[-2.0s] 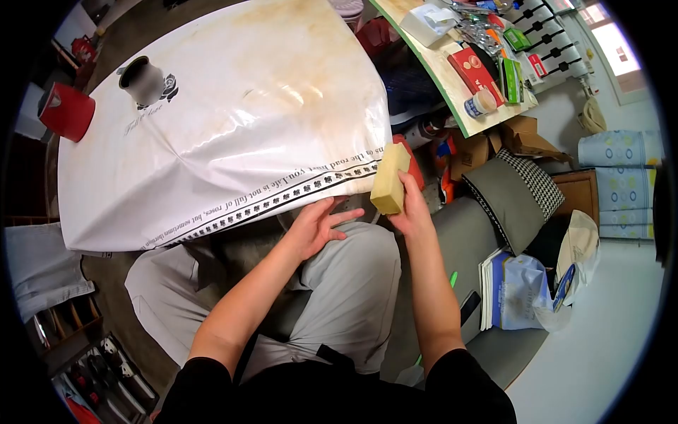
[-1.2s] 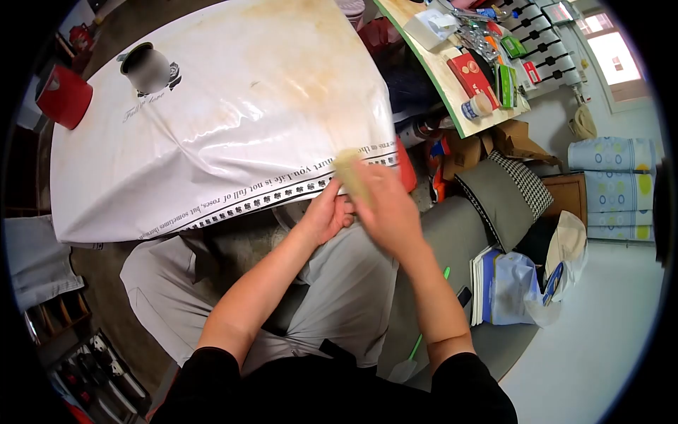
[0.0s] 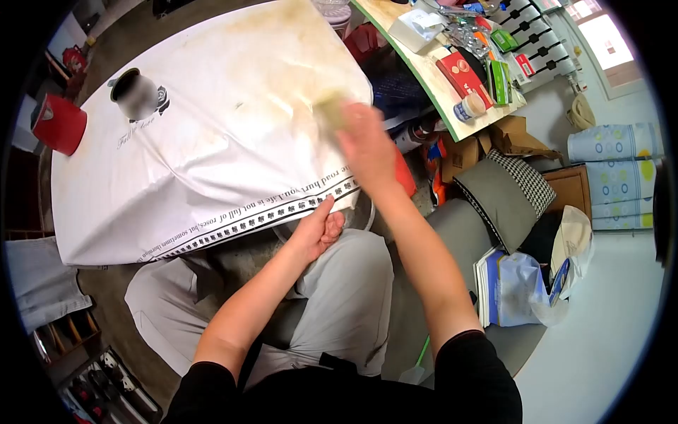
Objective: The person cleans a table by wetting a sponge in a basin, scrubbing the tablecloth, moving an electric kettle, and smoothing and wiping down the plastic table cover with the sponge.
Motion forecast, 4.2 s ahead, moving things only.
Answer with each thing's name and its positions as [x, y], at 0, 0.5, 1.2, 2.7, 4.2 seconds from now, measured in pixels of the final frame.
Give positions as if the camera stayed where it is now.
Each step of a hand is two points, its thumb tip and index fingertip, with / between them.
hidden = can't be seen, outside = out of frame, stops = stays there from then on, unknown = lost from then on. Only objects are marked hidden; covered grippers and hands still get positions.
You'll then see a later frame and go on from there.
yellow sponge: [333, 113] [324, 96] [395, 117] [346, 154] [274, 69]
left hand: [330, 197]/[336, 223] [324, 201]/[329, 224] [248, 213]/[261, 215] [211, 244]/[220, 241] [213, 289]/[216, 284]
right hand: [345, 133]/[348, 106] [354, 106]/[357, 86] [396, 116]/[412, 95] [352, 152]/[346, 149] [286, 76]/[278, 52]

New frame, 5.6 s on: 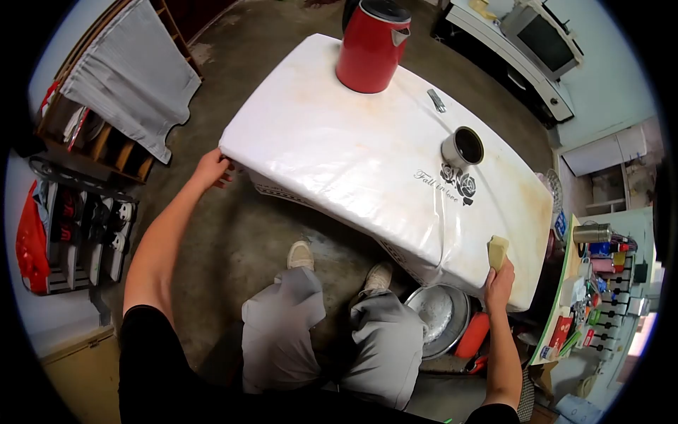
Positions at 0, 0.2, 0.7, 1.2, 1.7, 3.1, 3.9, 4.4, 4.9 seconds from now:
yellow sponge: [497, 252] [497, 252] [497, 231] [389, 214] [492, 215] [532, 163] [504, 157] [508, 162] [532, 187]
left hand: [227, 161]/[232, 155] [222, 164]/[226, 166] [212, 171]/[214, 171] [201, 176]/[204, 175] [351, 191]/[357, 191] [434, 228]/[441, 224] stops
right hand: [495, 271]/[504, 255] [493, 270]/[504, 253] [494, 246]/[511, 224] [400, 246]/[393, 220] [484, 236]/[491, 213] [525, 171]/[524, 163] [506, 170]/[506, 167] [506, 177]/[507, 170] [532, 198]/[532, 193]

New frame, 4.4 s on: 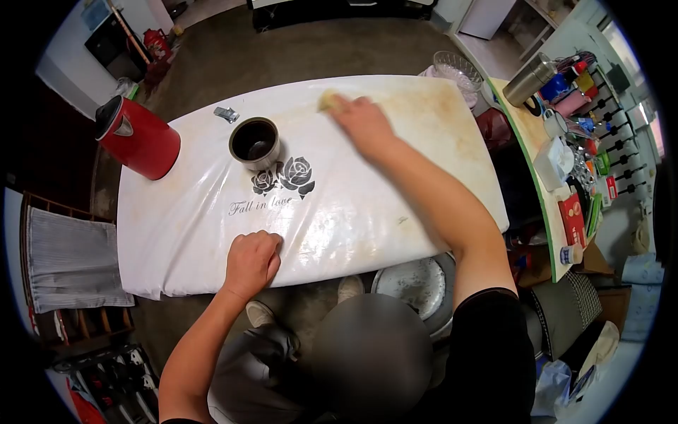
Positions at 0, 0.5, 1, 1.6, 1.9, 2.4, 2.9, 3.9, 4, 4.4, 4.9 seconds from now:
yellow sponge: [329, 102] [386, 98] [418, 132] [493, 144] [502, 182] [460, 173] [393, 185] [468, 179] [510, 188] [423, 187] [381, 160]
right hand: [340, 119]/[337, 110] [395, 111]/[395, 105] [431, 156]/[421, 140] [490, 163]/[488, 153] [515, 181]/[505, 163] [468, 184]/[473, 160] [406, 210]/[396, 180] [468, 188]/[467, 177] [510, 196]/[509, 179] [431, 206]/[423, 187] [404, 174]/[396, 159]

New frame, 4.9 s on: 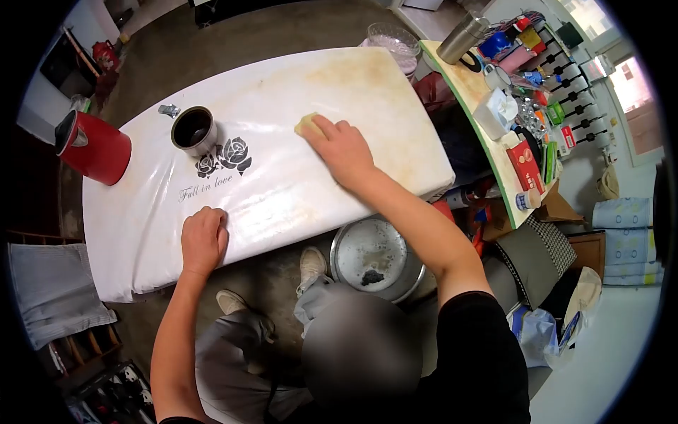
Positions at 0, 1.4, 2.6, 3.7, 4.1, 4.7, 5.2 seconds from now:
yellow sponge: [308, 126] [235, 75] [441, 226] [401, 280] [377, 256] [370, 247] [368, 246]
left hand: [220, 226]/[221, 218] [220, 226]/[221, 219] [221, 230]/[220, 224] [273, 365]/[279, 360] [261, 363]/[265, 352] [265, 353]/[264, 341] [264, 350]/[267, 341]
right hand: [331, 136]/[322, 123] [250, 81]/[249, 75] [447, 245]/[449, 221] [399, 276]/[398, 272] [378, 250]/[383, 253] [366, 244]/[383, 233] [362, 245]/[375, 229]

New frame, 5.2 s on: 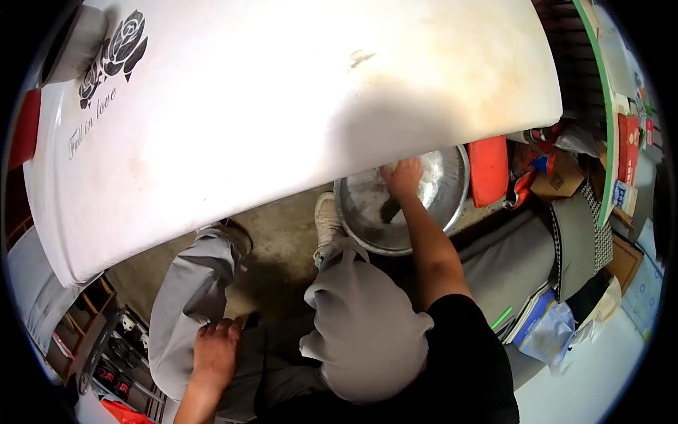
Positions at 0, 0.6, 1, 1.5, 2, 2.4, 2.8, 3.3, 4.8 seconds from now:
yellow sponge: [390, 167] [385, 174] [399, 166] [396, 166] [402, 174] [389, 169] [396, 170] [416, 167] hidden
right hand: [382, 164]/[403, 144] [375, 179]/[400, 162] [396, 167]/[407, 160] [383, 173]/[390, 149] [402, 154]/[413, 153] [386, 162]/[410, 153] [384, 175]/[415, 155] [387, 166]/[399, 152] [390, 158]/[398, 155]

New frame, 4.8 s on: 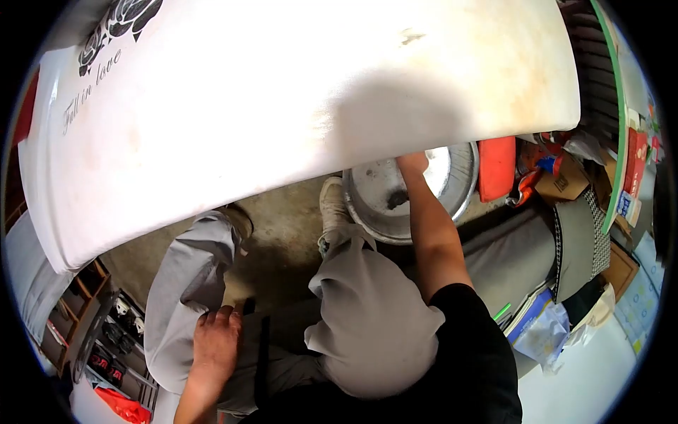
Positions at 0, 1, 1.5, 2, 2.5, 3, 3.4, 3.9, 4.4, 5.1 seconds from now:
right hand: [399, 146]/[408, 143] [413, 150]/[421, 141] [421, 133]/[409, 139] [395, 147]/[415, 132] [393, 169]/[416, 140] [389, 158]/[408, 141] [390, 166]/[413, 139] [398, 165]/[411, 150] [397, 158]/[424, 140] [396, 161]/[427, 141]

